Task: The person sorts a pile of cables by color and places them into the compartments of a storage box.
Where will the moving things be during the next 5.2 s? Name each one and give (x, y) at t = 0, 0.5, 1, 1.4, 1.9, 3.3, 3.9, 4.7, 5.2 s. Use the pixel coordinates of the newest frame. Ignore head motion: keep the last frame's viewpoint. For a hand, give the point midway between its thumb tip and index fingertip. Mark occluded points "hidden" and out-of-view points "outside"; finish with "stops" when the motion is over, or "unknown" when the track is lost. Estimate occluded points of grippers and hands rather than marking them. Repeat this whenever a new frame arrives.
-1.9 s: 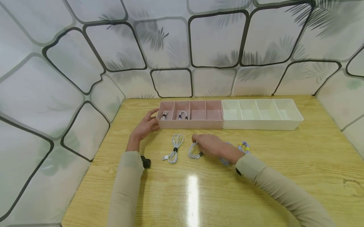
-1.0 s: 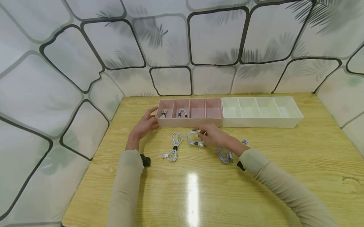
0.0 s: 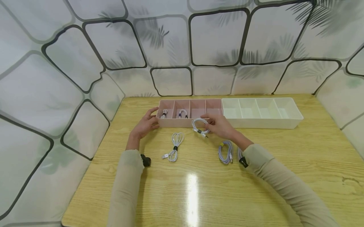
round-coiled white cable with black tie: (200, 126) (203, 117) (204, 111) (204, 108) (203, 106) (197, 115) stops
right hand: (203, 121) (205, 113) (206, 106) (207, 103) (206, 101) (206, 103) (205, 103) (201, 110) (197, 115)

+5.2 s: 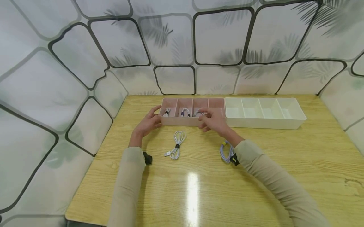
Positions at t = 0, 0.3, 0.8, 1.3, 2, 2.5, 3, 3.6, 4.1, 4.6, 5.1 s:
figure-eight white cable with black tie: (177, 146) (177, 146) (177, 146) (177, 146) (177, 147) (176, 147) (180, 145) (180, 144) (180, 144) (182, 137) (191, 130)
right hand: (199, 114) (196, 118) (188, 126) (183, 131) (177, 138) (175, 138) (178, 137) (182, 145) (184, 144) (183, 138) (190, 130)

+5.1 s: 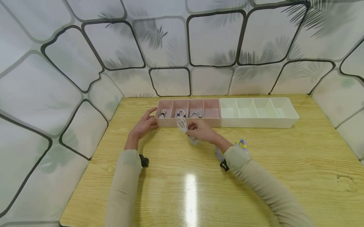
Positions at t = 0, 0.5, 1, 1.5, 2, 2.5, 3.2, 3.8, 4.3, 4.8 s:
figure-eight white cable with black tie: (187, 131) (195, 124) (205, 112) (213, 104) (214, 103) (212, 106) (210, 110) stops
right hand: (186, 131) (194, 124) (205, 112) (212, 103) (214, 100) (211, 104) (212, 106) (211, 106) (213, 104) (220, 104)

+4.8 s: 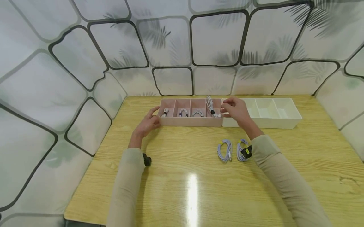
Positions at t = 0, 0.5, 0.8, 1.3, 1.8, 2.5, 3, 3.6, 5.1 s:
lavender multi-plug cable with yellow tie: (242, 151) (242, 151) (242, 151) (242, 151) (242, 151) (242, 151) (244, 150) (248, 148) (246, 144)
right hand: (222, 104) (229, 110) (235, 113) (242, 114) (244, 122) (242, 140) (243, 144) (244, 141) (241, 137)

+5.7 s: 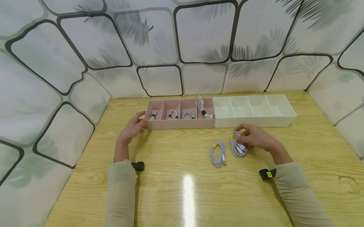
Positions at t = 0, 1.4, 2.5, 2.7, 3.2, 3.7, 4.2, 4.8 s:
lavender multi-plug cable with yellow tie: (239, 145) (238, 136) (234, 111) (233, 109) (227, 106) (223, 108) (222, 113) (222, 113)
right hand: (234, 135) (235, 126) (236, 102) (236, 100) (231, 98) (227, 100) stops

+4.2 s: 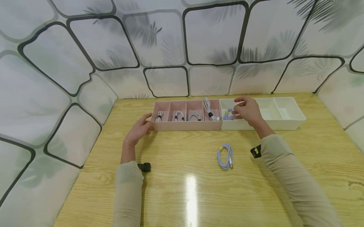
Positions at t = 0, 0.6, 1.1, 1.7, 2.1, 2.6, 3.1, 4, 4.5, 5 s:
right hand: (234, 104) (236, 102) (239, 102) (243, 105) (245, 108) (244, 111) (245, 116) (235, 129) (230, 136) (226, 141)

